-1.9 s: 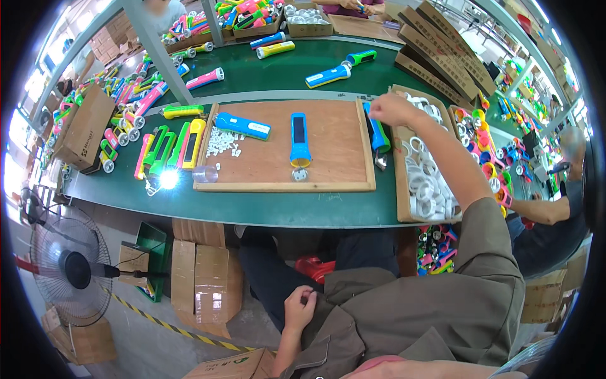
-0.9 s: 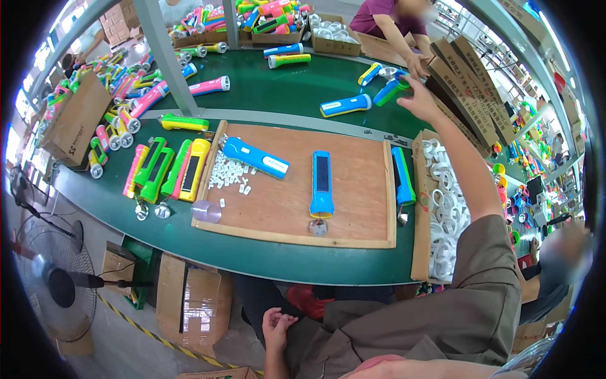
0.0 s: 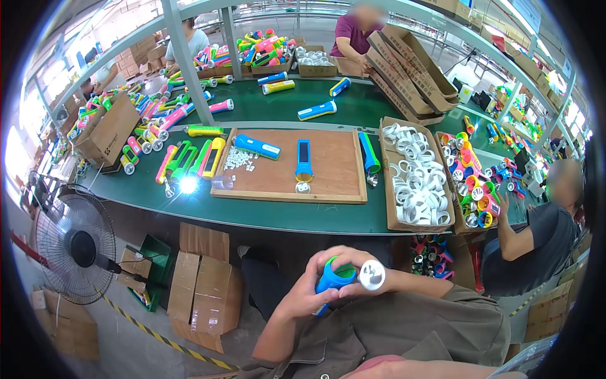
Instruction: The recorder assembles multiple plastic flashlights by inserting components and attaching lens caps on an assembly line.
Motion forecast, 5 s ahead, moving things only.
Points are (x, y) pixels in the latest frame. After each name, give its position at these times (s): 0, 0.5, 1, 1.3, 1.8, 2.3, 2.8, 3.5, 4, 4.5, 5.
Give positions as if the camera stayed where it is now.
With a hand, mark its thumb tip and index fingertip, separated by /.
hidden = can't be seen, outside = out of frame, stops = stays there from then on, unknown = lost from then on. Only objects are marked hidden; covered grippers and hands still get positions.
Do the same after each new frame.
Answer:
blue and green flashlight: (333, 281) (338, 282) (343, 265) (343, 238) (341, 241) (337, 254) (336, 278) (276, 302) (268, 323) (279, 309) (311, 280)
silver reflector cup: (372, 275) (365, 246) (355, 233) (348, 224) (345, 227) (338, 241) (334, 265) (268, 292) (259, 313) (272, 299) (308, 269)
clear plastic lens disc: hidden hidden hidden hidden hidden hidden hidden hidden hidden (265, 201) (361, 188)
left hand: (340, 293)/(331, 254) (346, 290)/(339, 276) (353, 274)/(334, 244) (352, 250)/(330, 224) (352, 252)/(336, 227) (344, 260)/(340, 246) (348, 286)/(335, 265) (288, 303)/(268, 291) (281, 321)/(258, 312) (293, 311)/(271, 298) (320, 288)/(311, 268)
right hand: (340, 298)/(331, 271) (350, 260)/(347, 250) (343, 281)/(319, 240) (341, 249)/(329, 198) (346, 255)/(350, 211) (339, 261)/(346, 245) (336, 277)/(340, 265) (254, 203)/(253, 199) (226, 189)/(227, 175) (267, 201)/(268, 193) (375, 182)/(369, 178)

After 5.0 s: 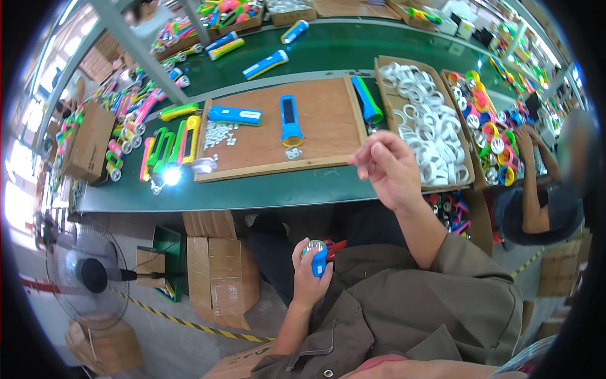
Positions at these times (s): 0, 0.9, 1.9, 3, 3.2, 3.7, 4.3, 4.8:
blue and green flashlight: (318, 261) (319, 265) (340, 242) (334, 245) (328, 250) (329, 248) (326, 239) (336, 209)
silver reflector cup: (313, 248) (316, 254) (336, 220) (331, 221) (324, 227) (328, 228) (322, 215) (338, 194)
clear plastic lens disc: (361, 155) (372, 132) (333, 219) (331, 220) (324, 226) (328, 227) (322, 214) (338, 193)
left hand: (330, 265)/(316, 248) (330, 270)/(319, 253) (358, 241)/(334, 226) (352, 244)/(326, 224) (347, 245)/(320, 233) (344, 247)/(319, 231) (349, 238)/(304, 226) (352, 212)/(339, 210)
right hand: (378, 146)/(370, 142) (386, 128)/(379, 121) (349, 236)/(340, 224) (339, 238)/(337, 223) (335, 250)/(335, 233) (370, 157)/(364, 152) (413, 84)/(413, 82) (377, 186)/(351, 151)

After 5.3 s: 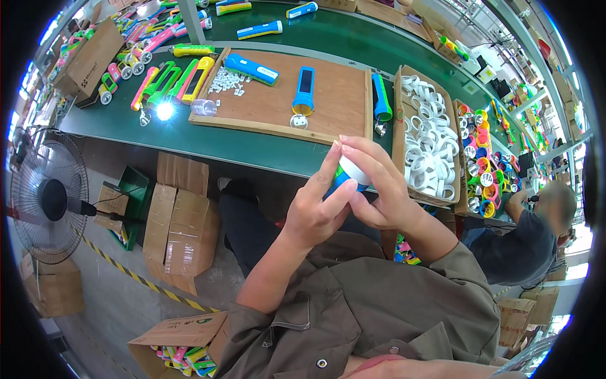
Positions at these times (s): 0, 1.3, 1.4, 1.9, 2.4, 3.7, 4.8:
blue and green flashlight: (343, 180) (354, 178) (358, 176) (338, 302) (346, 189) (354, 163) (358, 165)
white plastic lens ring: (355, 171) (365, 156) (368, 153) (364, 151) (361, 149) (355, 159) (360, 164)
left hand: (353, 193)/(356, 177) (370, 187)/(353, 162) (368, 182)/(352, 160) (378, 215)/(371, 190) (372, 186)/(357, 169) (367, 175)/(363, 151) (371, 175)/(363, 149)
right hand: (350, 190)/(349, 147) (382, 135)/(354, 143) (368, 107)/(340, 127) (392, 314)/(338, 314) (360, 103)/(323, 116) (358, 154)/(327, 138) (365, 157)/(342, 144)

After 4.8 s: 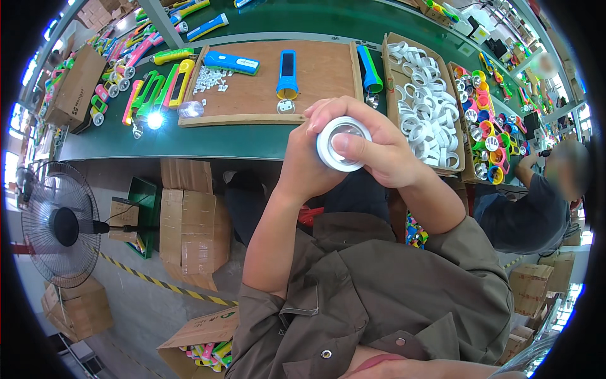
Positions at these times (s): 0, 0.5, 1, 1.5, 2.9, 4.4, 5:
blue and green flashlight: (341, 146) (335, 145) (334, 141) (333, 133) (341, 136) (329, 199) (318, 180)
white plastic lens ring: (344, 144) (336, 143) (336, 139) (335, 129) (343, 134) (358, 179) (325, 160)
clear plastic lens disc: (344, 143) (335, 144) (335, 140) (336, 132) (339, 138) hidden hidden
left hand: (360, 153)/(348, 128) (359, 155)/(349, 130) (354, 149)/(347, 127) (355, 142)/(344, 117) (356, 148)/(350, 123) (348, 218)/(352, 186) (329, 179)/(314, 164)
right hand: (342, 139)/(317, 127) (338, 144)/(308, 126) (346, 107)/(310, 119) (335, 114)/(308, 114) (366, 107)/(314, 118) (341, 200)/(339, 193) (310, 164)/(310, 161)

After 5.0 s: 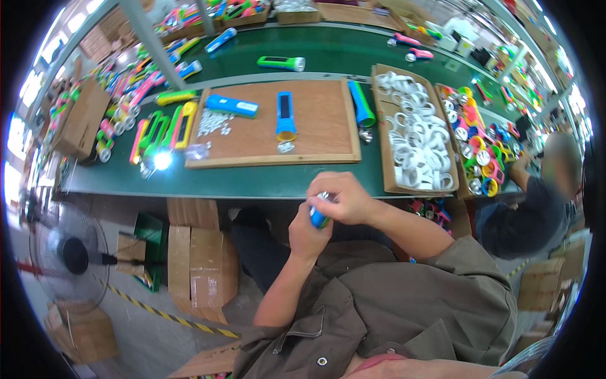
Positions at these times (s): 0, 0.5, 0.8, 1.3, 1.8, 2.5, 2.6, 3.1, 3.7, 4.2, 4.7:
blue and green flashlight: (320, 216) (320, 239) (335, 43) (304, 39) (304, 39) hidden hidden hidden hidden hidden hidden
blue and yellow flashlight: (285, 116) (285, 116) (285, 116) (285, 116) (296, 148) (328, 219) (329, 221) (340, 223) (334, 221) (336, 220) (332, 225)
silver reflector cup: (285, 147) (285, 147) (285, 147) (285, 147) (308, 164) (346, 194) (340, 197) (348, 212) (339, 208) (339, 209) (334, 212)
white plastic lens ring: (326, 198) (333, 217) (337, 30) (285, 40) (285, 40) hidden hidden hidden hidden hidden hidden
left hand: (331, 213)/(316, 201) (321, 266)/(301, 239) (305, 262)/(295, 250) (305, 269)/(301, 260) (308, 233)/(295, 204) (343, 225)/(323, 206) (339, 227)/(319, 208) (347, 228)/(330, 201) (350, 227)/(323, 202) (350, 224)/(331, 209) (345, 229)/(334, 216)
right hand: (313, 202)/(313, 199) (333, 235)/(327, 218) (337, 27)/(347, 12) (273, 122)/(280, 118) (334, 185)/(318, 173) (339, 176)/(332, 179) (355, 174)/(322, 165) (377, 170)/(299, 171) (351, 204)/(337, 185) (342, 225)/(342, 207) (339, 227)/(345, 215)

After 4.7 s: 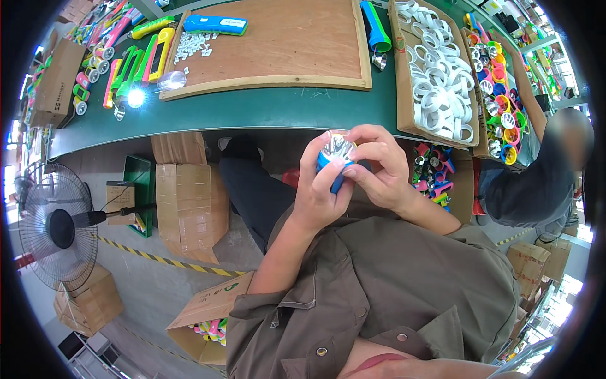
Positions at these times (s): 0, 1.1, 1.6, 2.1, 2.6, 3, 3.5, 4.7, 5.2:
blue and yellow flashlight: (334, 167) (259, 208) (254, 244) (265, 234) (290, 196) (307, 190) (331, 137) (294, 156) (317, 155)
silver reflector cup: (337, 149) (252, 192) (246, 231) (259, 220) (289, 180) (305, 174) (336, 110) (294, 137) (317, 134)
clear plastic lens disc: hidden hidden hidden (209, 54) (340, 38) (353, 37) (338, 109) (296, 136) (319, 133)
left hand: (349, 171)/(337, 156) (274, 206)/(244, 205) (268, 240)/(238, 238) (276, 231)/(251, 226) (301, 200)/(287, 185) (319, 194)/(305, 177) (351, 139)/(331, 120) (308, 164)/(287, 138) (335, 161)/(306, 134)
right hand: (343, 170)/(352, 155) (194, 88)/(195, 78) (181, 84)/(181, 60) (209, 43)/(209, 36) (363, 34)/(348, 25) (381, 35)/(363, 26) (371, 131)/(354, 118) (436, 66)/(431, 57) (445, 71)/(449, 72)

